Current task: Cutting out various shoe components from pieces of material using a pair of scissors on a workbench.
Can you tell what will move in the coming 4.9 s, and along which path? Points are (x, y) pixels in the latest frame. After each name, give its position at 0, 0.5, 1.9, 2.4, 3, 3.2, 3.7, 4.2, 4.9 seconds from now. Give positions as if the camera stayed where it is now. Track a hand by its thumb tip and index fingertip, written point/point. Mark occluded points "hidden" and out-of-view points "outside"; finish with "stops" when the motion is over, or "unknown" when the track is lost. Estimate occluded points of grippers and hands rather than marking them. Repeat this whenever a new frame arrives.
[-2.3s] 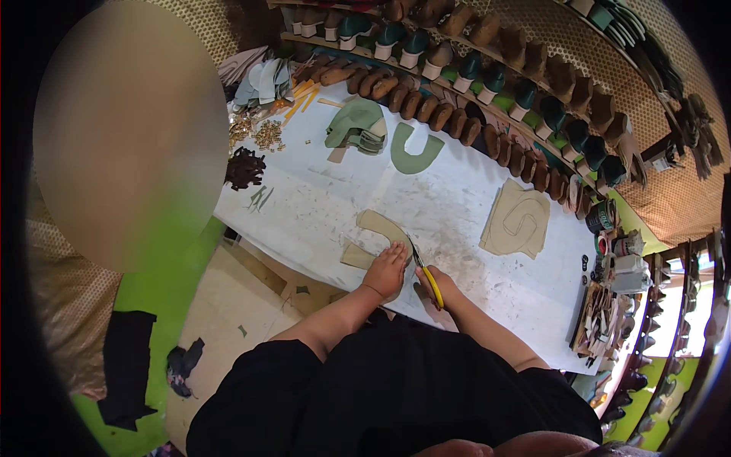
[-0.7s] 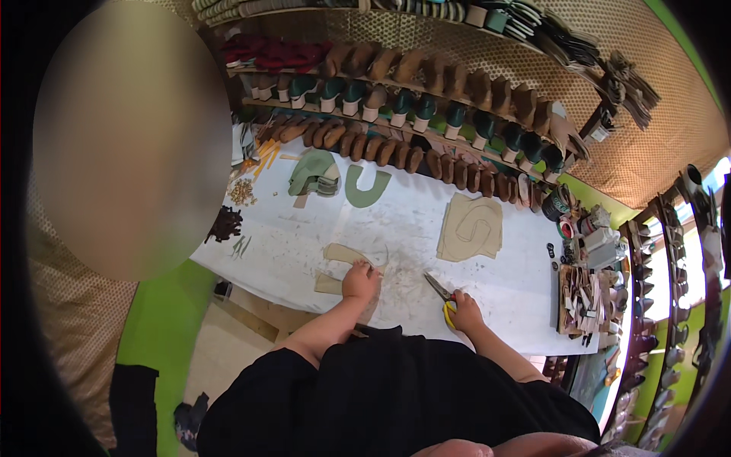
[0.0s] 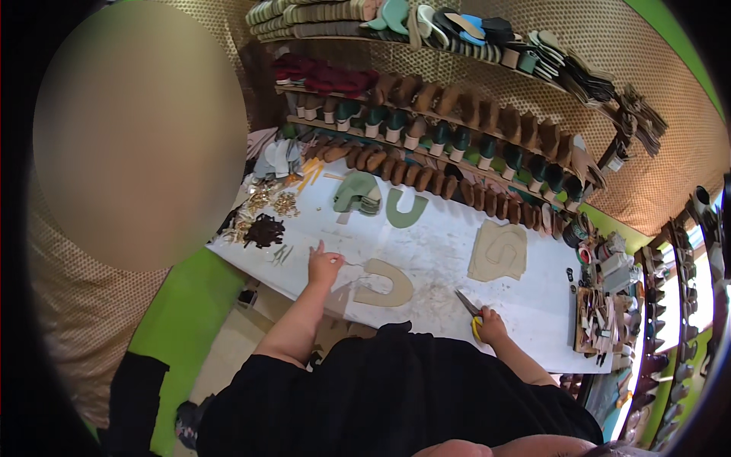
beige U-shaped shoe piece: (397, 286) (397, 286) (400, 282) (401, 281) (395, 229) (415, 231) (406, 289) stops
thin material offcut strip: (353, 265) (286, 252) hidden hidden hidden hidden hidden hidden hidden
left hand: (344, 259)/(341, 257) (280, 258)/(260, 255) (397, 300)/(394, 289) (397, 294)/(398, 286) (387, 226)/(392, 223) (391, 243)/(405, 238) (386, 315)/(397, 292) (385, 309)/(398, 296) (393, 311)/(397, 304)

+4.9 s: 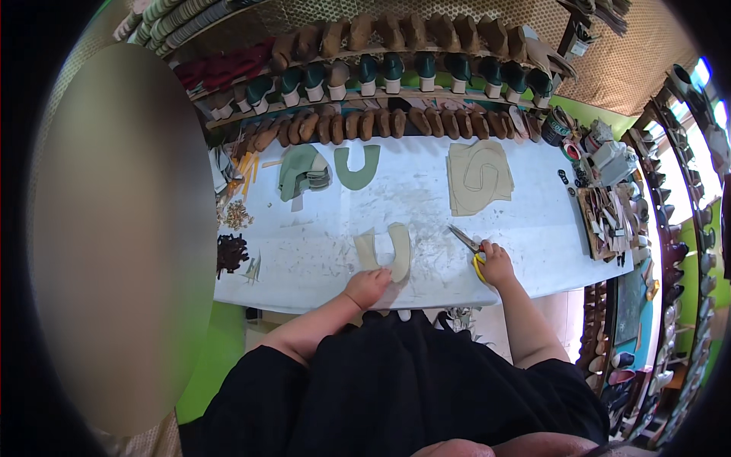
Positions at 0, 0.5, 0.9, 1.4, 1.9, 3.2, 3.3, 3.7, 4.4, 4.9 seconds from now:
yellow-handled scissors: (474, 249) (474, 248) (473, 248) (475, 250) (475, 248) (390, 274) (389, 273) (389, 273) (391, 271) (394, 270)
beige U-shaped shoe piece: (391, 266) (393, 272) (313, 207) (357, 244) (362, 251) stops
left hand: (386, 282)/(388, 273) (392, 294)/(400, 283) (306, 197)/(309, 192) (355, 262)/(356, 259) (372, 275)/(375, 255) stops
right hand: (477, 262)/(484, 244) (476, 259)/(484, 243) (475, 260)/(483, 243) (477, 261)/(484, 245) (476, 260)/(484, 243) (378, 272)/(386, 280) (378, 272)/(385, 279) (378, 272)/(385, 281) (381, 270)/(392, 282) (386, 271)/(399, 280)

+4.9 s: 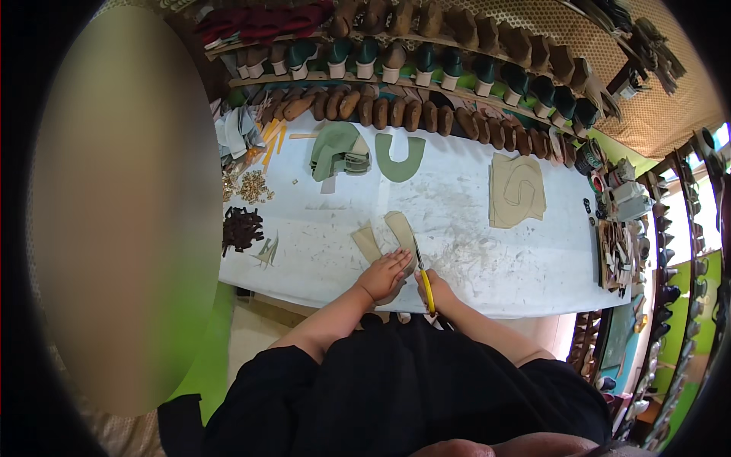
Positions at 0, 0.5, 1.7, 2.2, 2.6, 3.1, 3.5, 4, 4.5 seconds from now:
right hand: (416, 272)/(424, 281) (413, 269)/(422, 278) (417, 264)/(426, 274) (417, 267)/(428, 275) (416, 265)/(428, 270) stops

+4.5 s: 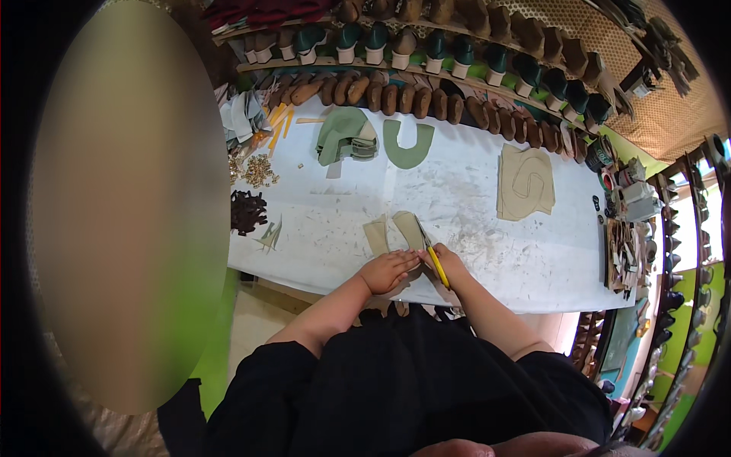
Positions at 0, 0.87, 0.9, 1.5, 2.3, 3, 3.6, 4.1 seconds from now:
yellow-handled scissors: (431, 249) (483, 239) (484, 237) (478, 238) (480, 236) (483, 234) (482, 230) (507, 252)
left hand: (407, 274)/(419, 259) (409, 281)/(417, 261) (409, 281)/(416, 261) (425, 243)/(427, 240) (351, 220)/(350, 211) (326, 247)/(325, 230) (387, 277)/(383, 245) (397, 270)/(394, 257)
right hand: (420, 252)/(433, 255) (483, 252)/(493, 236) (483, 253)/(494, 235) (478, 252)/(490, 232) (480, 249)/(490, 229) (483, 247)/(493, 227) (484, 244)/(492, 225) (512, 264)/(514, 245)

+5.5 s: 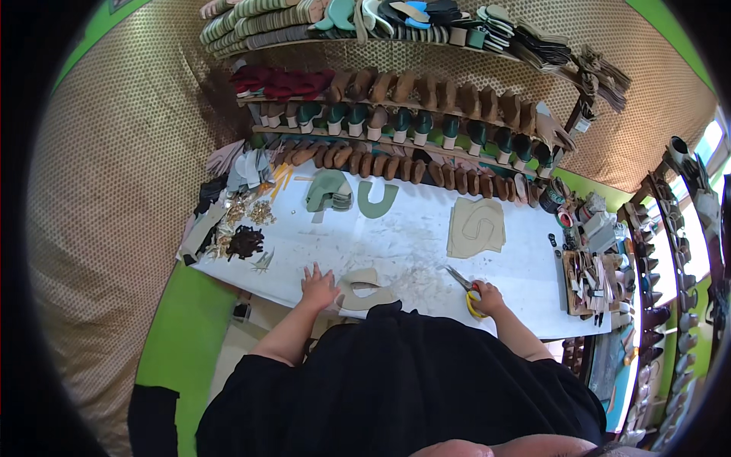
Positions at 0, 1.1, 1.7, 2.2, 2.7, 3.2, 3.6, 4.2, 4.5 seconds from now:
yellow-handled scissors: (468, 289) (468, 288) (467, 289) (467, 289) (467, 290) (469, 291) (470, 291) (470, 290) (436, 306)
beige U-shaped shoe piece: (361, 297) (356, 292) (367, 236) (359, 266) (362, 262) stops
left hand: (338, 291)/(330, 274) (341, 295)/(335, 285) (371, 234)/(372, 228) (343, 255)/(336, 241) (372, 293)/(380, 267) (382, 295)/(385, 270) (383, 284)/(388, 271) (385, 301)/(396, 281) (383, 299)/(392, 283)

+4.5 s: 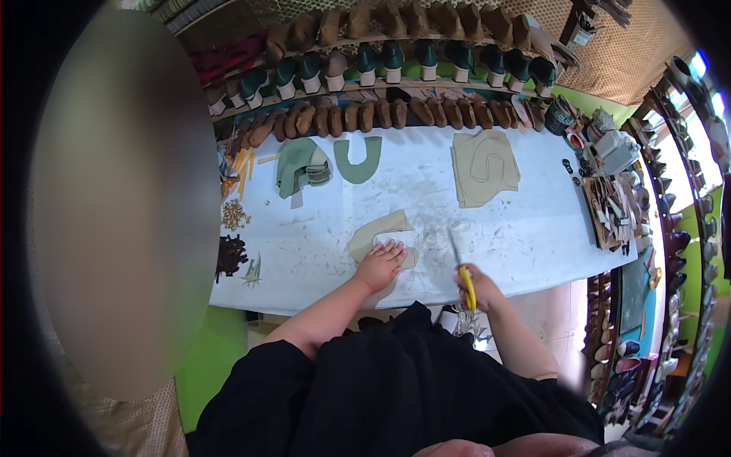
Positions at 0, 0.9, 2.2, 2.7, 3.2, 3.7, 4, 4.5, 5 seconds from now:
yellow-handled scissors: (461, 268) (430, 292) (422, 290) (421, 291) (420, 290) (421, 293) (420, 290) stops
right hand: (454, 276)/(458, 270) (424, 294)/(427, 303) (412, 290)/(417, 296) (411, 290)/(416, 296) (411, 292)/(417, 298) (412, 293)/(418, 303) (412, 293)/(418, 299) stops

